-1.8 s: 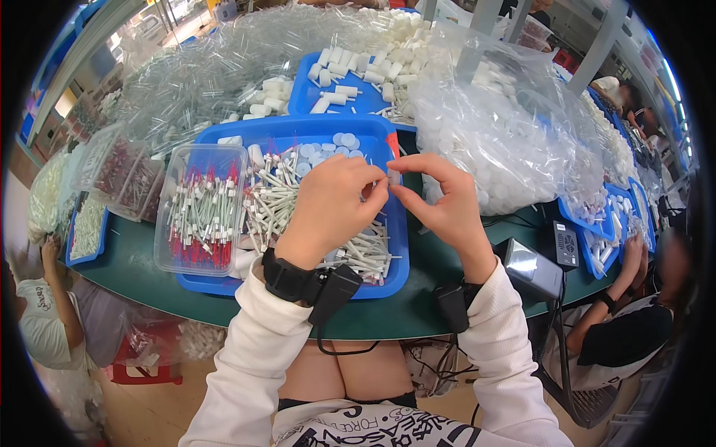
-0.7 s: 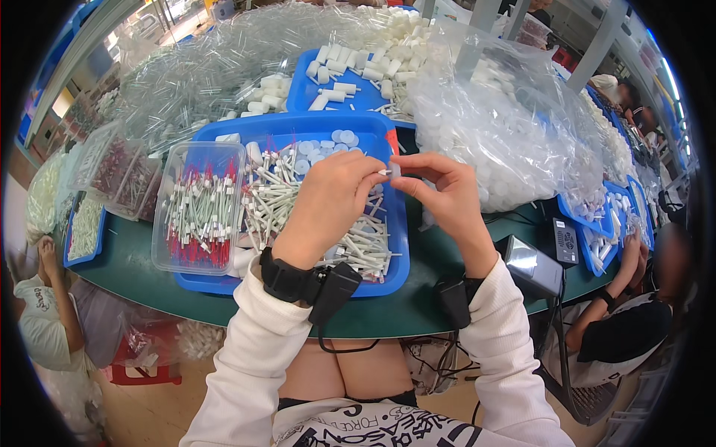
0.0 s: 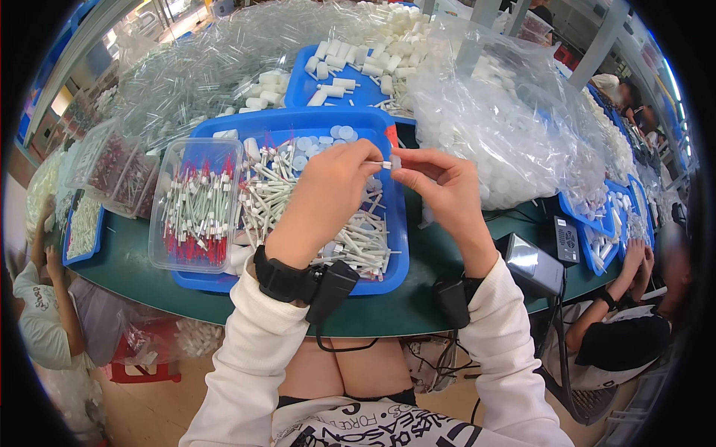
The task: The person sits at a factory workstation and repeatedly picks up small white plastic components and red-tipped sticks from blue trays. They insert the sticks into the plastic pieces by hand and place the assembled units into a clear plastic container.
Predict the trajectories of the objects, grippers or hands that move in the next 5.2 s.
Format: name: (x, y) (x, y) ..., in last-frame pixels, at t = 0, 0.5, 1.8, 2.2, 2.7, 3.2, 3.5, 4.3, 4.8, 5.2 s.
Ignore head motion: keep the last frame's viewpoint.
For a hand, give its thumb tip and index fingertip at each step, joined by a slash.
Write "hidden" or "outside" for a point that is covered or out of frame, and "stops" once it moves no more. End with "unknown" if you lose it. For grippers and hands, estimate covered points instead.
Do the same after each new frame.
translucent round plastic cap: hidden hidden hidden hidden (370, 126) (414, 145) (412, 149) (405, 142) (412, 150) (406, 156)
white red-tipped stick: hidden hidden hidden hidden hidden hidden hidden (363, 138) (394, 151) hidden
left hand: (371, 167)/(374, 161) (382, 165)/(384, 157) (318, 162)/(316, 148) (315, 168)/(319, 158) (340, 178)/(337, 170) (311, 195)/(312, 188) (304, 210)/(304, 198) (360, 140)/(374, 131) (378, 152)/(389, 147) (375, 155)/(381, 149)
right hand: (396, 177)/(395, 157) (402, 172)/(413, 144) (386, 167)/(394, 147) (350, 157)/(342, 145) (373, 140)/(386, 128) (411, 155)/(426, 153) (410, 155)/(424, 155) (406, 153)/(414, 135) (402, 161)/(413, 142) (398, 168)/(408, 144)

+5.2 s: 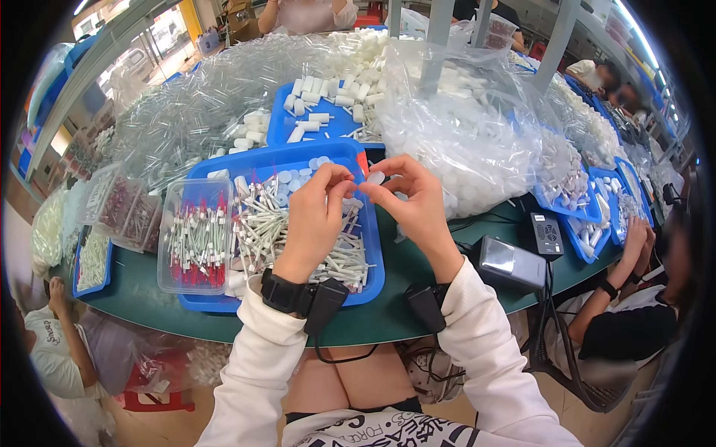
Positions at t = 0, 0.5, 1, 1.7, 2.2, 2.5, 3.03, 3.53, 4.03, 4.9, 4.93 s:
translucent round plastic cap: (375, 179) (374, 178) (376, 179) (367, 183) (367, 185) (365, 190) (364, 187) hidden hidden hidden hidden
left hand: (347, 181)/(352, 176) (355, 188)/(358, 188) (359, 192)/(359, 186) (351, 194)/(353, 173) (352, 190)/(350, 189) (349, 193)/(350, 192) (349, 194)/(353, 191) (286, 207)/(292, 196) (293, 203)/(301, 183) (288, 203)/(297, 202) (289, 203)/(297, 202)
right hand: (368, 190)/(376, 168) (370, 190)/(372, 168) (371, 192)/(370, 168) (368, 196)/(364, 176) (370, 196)/(366, 178) (368, 201)/(366, 185) (365, 197)/(362, 181) (361, 212)/(351, 195) (353, 205)/(347, 198) (344, 203)/(342, 199) (345, 202)/(343, 199)

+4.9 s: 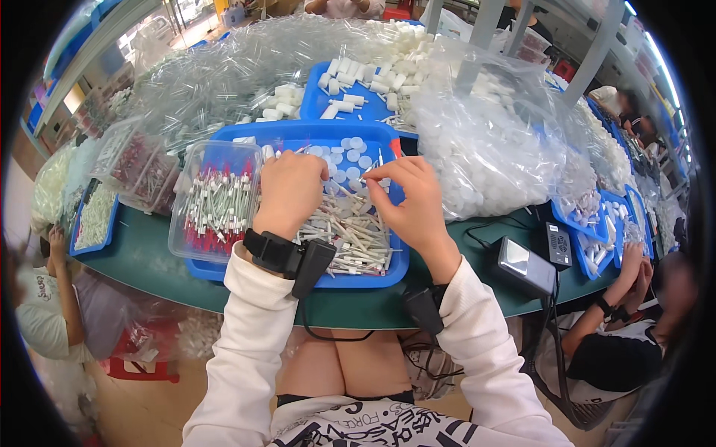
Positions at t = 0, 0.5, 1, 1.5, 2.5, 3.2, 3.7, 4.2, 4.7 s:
white red-tipped stick: hidden hidden (299, 148) (310, 129) (348, 197) (405, 158) (421, 169) (426, 175) hidden
translucent round plastic cap: hidden hidden hidden hidden hidden (366, 152) (353, 147) (370, 157) (382, 170)
left hand: (312, 179)/(320, 179) (312, 176)/(311, 172) (303, 184)/(301, 180) (305, 117)/(304, 114) (329, 174)/(336, 161) (362, 149)/(370, 136) (355, 151)/(364, 136) (363, 159)/(378, 146) (378, 175)/(391, 164)
right hand: (374, 184)/(373, 181) (377, 183)/(374, 179) (381, 183)/(377, 178) (378, 182)/(376, 171) (370, 215)/(364, 206) (402, 164)/(401, 154) (398, 167)/(401, 160) (401, 168)/(404, 168) (394, 164)/(384, 166)

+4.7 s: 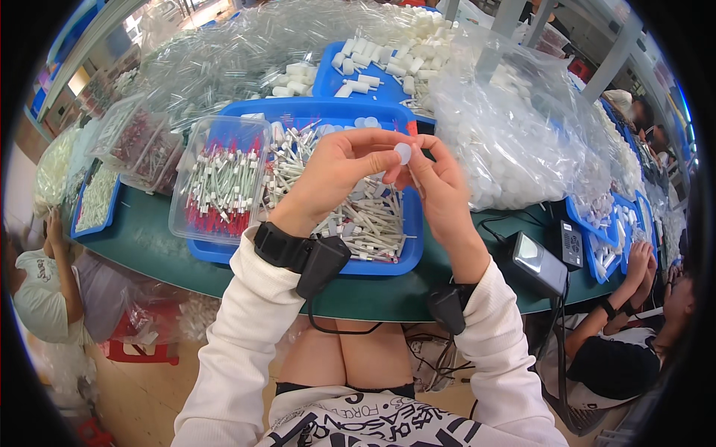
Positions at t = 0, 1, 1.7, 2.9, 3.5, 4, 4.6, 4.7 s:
translucent round plastic cap: (402, 153) (426, 135) (412, 146) (402, 160) (404, 156) hidden hidden hidden
white red-tipped stick: hidden hidden hidden hidden hidden hidden (339, 121) (325, 93)
left hand: (398, 158)/(411, 148) (394, 150)/(398, 144) (394, 150)/(395, 144) (368, 170)/(387, 158) (378, 172)/(392, 155) (329, 164)/(331, 158) (321, 126)/(324, 121) (315, 105)/(313, 102)
right hand: (415, 148)/(403, 149) (428, 137)/(418, 121) (414, 154)/(408, 132) (403, 173)/(402, 151) (403, 163)/(401, 147) (410, 151)/(404, 130) (361, 152)/(358, 141) (365, 142)/(364, 125)

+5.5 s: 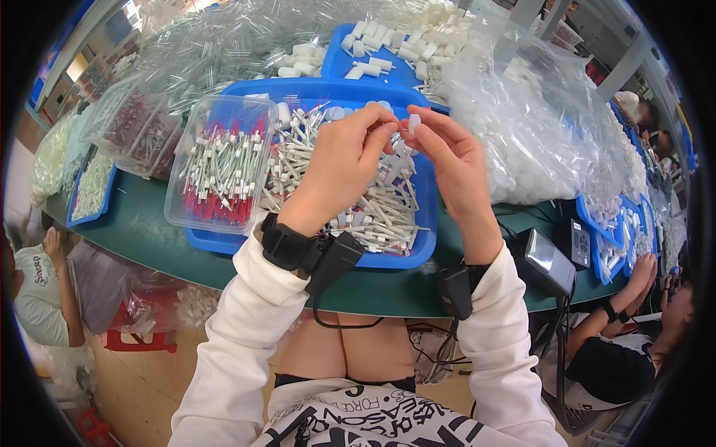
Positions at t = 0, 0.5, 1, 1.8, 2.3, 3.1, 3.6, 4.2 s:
translucent round plastic cap: (414, 123) (419, 127) (410, 129) (403, 133) (402, 133) (406, 133) (403, 139) hidden
left hand: (388, 127)/(395, 123) (386, 134)/(387, 133) (394, 132)/(397, 133) (388, 138)/(391, 135) (388, 137)/(386, 134) (373, 138)/(382, 126) (371, 143)/(386, 135) (338, 157)/(342, 151)
right hand: (421, 129)/(412, 109) (429, 126)/(415, 113) (421, 132)/(412, 113) (407, 145)/(406, 125) (406, 144)/(404, 125) (410, 142)/(406, 124) (407, 147)/(403, 131) (412, 134)/(422, 125)

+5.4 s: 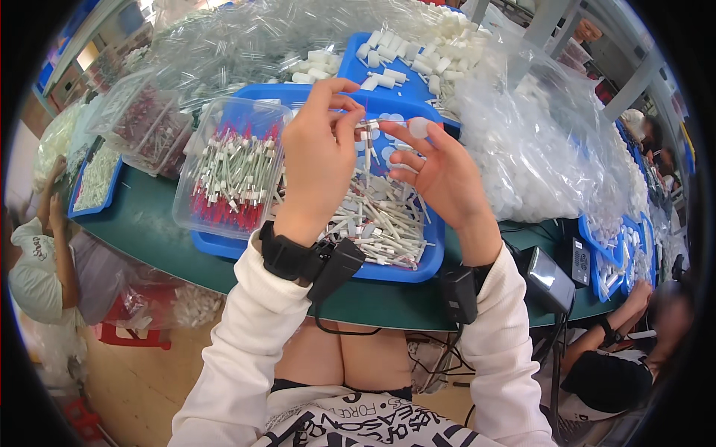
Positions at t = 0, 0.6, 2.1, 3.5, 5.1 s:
white red-tipped stick: (365, 126) (367, 113) hidden (410, 148) hidden
translucent round plastic cap: (418, 127) (430, 130) (410, 153) (420, 146) hidden
left hand: (356, 110)/(351, 92) (355, 122)/(367, 103) (394, 153)/(406, 113) (390, 161)/(396, 153) (337, 110)/(339, 109)
right hand: (436, 123)/(408, 124) (443, 125)/(424, 120) (412, 164)/(415, 141) (421, 153)/(415, 145) (365, 132)/(367, 131)

